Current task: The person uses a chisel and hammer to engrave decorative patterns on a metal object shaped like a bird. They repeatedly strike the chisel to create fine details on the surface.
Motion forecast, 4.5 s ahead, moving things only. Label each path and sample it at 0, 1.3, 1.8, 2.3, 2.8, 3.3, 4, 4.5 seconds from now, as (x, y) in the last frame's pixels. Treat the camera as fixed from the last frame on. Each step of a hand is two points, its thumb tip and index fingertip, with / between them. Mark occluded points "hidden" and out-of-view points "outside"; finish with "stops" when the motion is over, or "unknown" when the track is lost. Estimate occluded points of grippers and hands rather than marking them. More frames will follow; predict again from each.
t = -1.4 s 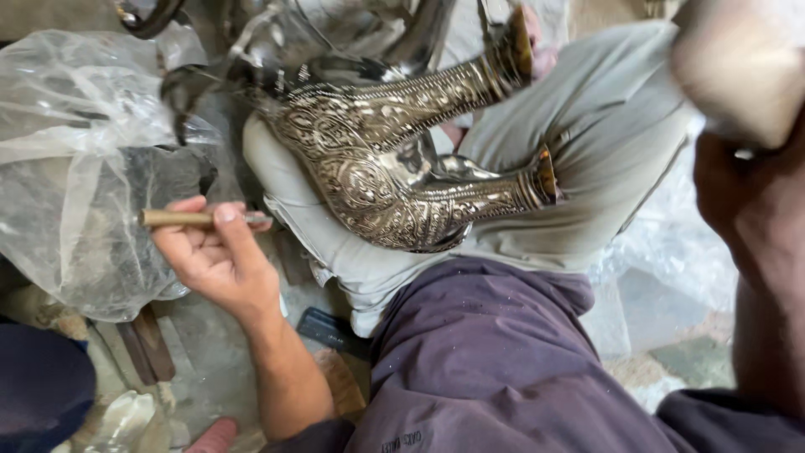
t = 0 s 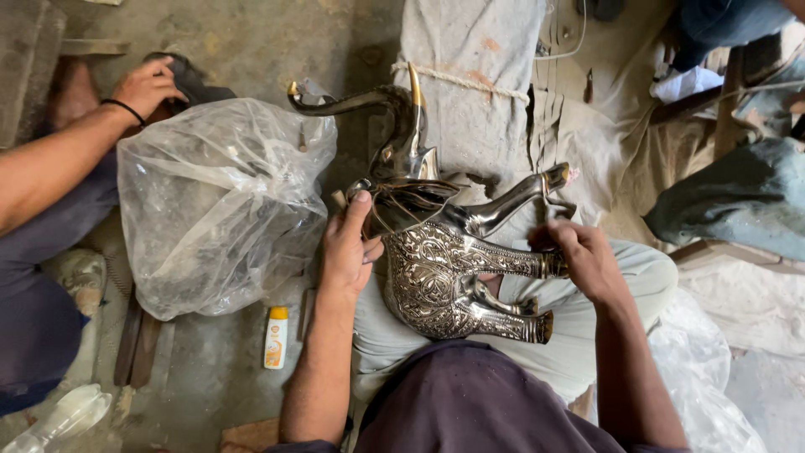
engraved metal elephant statue: (425, 226) (452, 269) (441, 272) (455, 281) (573, 229) (585, 189) (535, 183) (497, 216)
small metal chisel: (352, 198) (417, 373) (403, 368) (457, 423) (494, 253) (449, 140) (423, 134) (406, 177)
left hand: (362, 198)/(365, 206) (456, 366)/(428, 345) (441, 360)/(419, 343) (492, 417)/(471, 376) (491, 259)/(485, 250) (491, 127)/(469, 117) (444, 144)/(437, 137) (405, 187)/(427, 171)
right hand: (558, 227)/(535, 241) (519, 354)/(524, 344) (548, 321)/(544, 316) unknown

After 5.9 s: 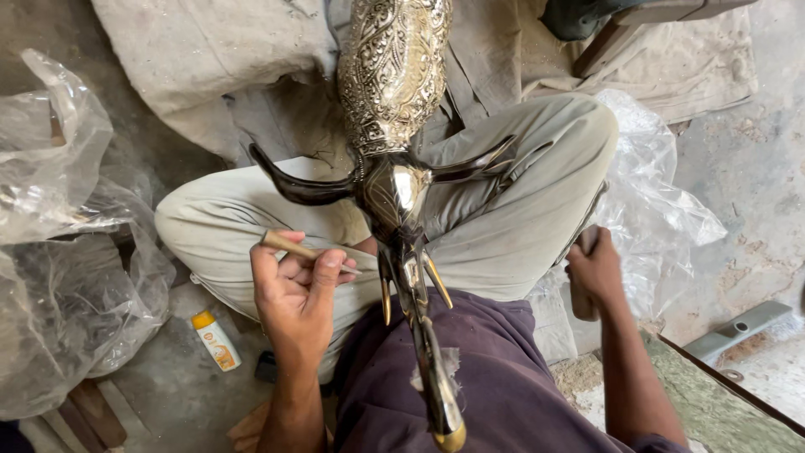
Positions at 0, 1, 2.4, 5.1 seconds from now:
small metal chisel: (308, 252) (463, 99) (462, 96) (444, 97)
flat wooden mallet stick: (585, 274) (584, 101) (587, 114) (555, 49)
left hand: (335, 249)/(303, 230) (460, 124)/(459, 88) (458, 123)/(458, 82) (458, 120)/(439, 101)
right hand: (569, 242)/(590, 232) (581, 147)/(603, 77) (587, 146)/(593, 101) (586, 86)/(582, 53)

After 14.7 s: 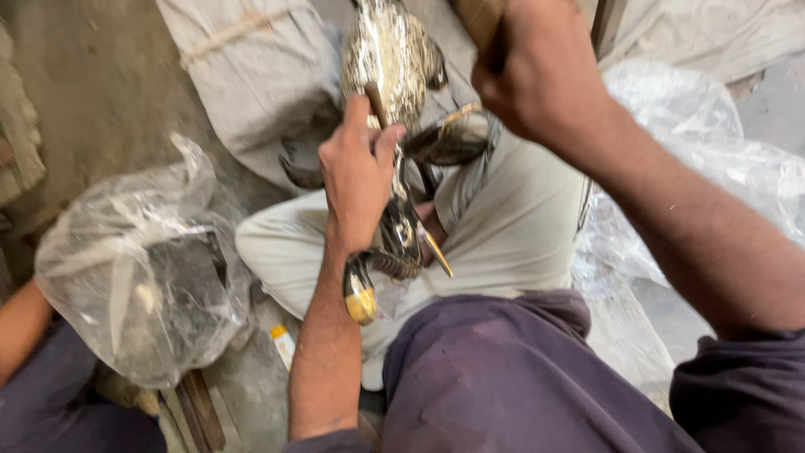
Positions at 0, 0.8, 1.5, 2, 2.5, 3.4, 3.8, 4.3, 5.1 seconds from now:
small metal chisel: (376, 107) (383, 110) (393, 98) (396, 107) (404, 120) (407, 120) (415, 121) (414, 125) (411, 129)
flat wooden mallet stick: hidden (490, 24) outside (490, 41) (506, 80) (529, 113) (532, 123) (536, 134) (542, 135)
left hand: (400, 125)/(371, 107) (403, 127)/(376, 99) (408, 120)/(381, 95) (412, 127)/(386, 101) (419, 137)/(396, 114) (419, 140)/(403, 119) (420, 140)/(412, 112) (420, 145)/(409, 117) (419, 148)/(405, 129)

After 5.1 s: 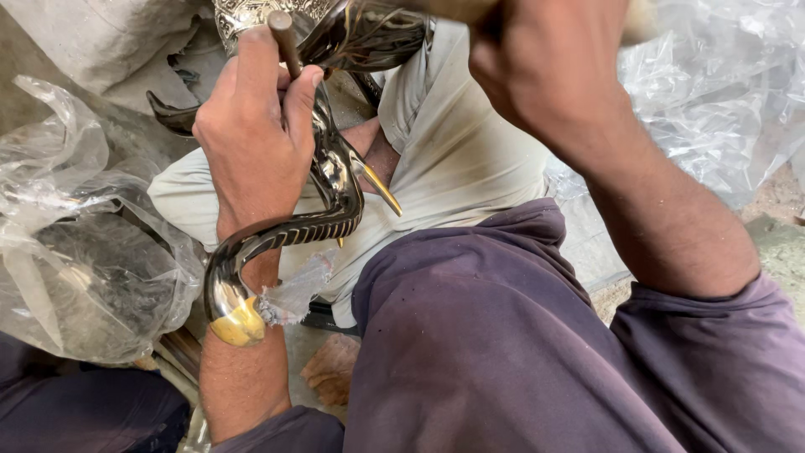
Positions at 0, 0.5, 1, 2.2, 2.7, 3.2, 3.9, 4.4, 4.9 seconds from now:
small metal chisel: (288, 48) (292, 51) (290, 54) (278, 81) (289, 89) (287, 83) (173, 155) (325, 101) (315, 95)
flat wooden mallet stick: (484, 10) (475, 14) (466, 17) outside (381, 5) outside (538, 93) (529, 72) (475, 33)
left hand: (312, 74)/(276, 50) (313, 79)/(280, 56) (313, 84)/(282, 63) (313, 88)/(278, 82) (319, 95)/(286, 92) (321, 93)/(289, 94) (213, 145)/(183, 138) (349, 105)/(313, 76) (341, 107)/(303, 65)
right hand: (507, 21)/(495, 31) (499, 28)/(506, 32) (498, 20)/(497, 33) outside outside (478, 8)/(482, 23) (510, 143)/(542, 107) (518, 155)/(555, 82) (534, 92)/(526, 11)

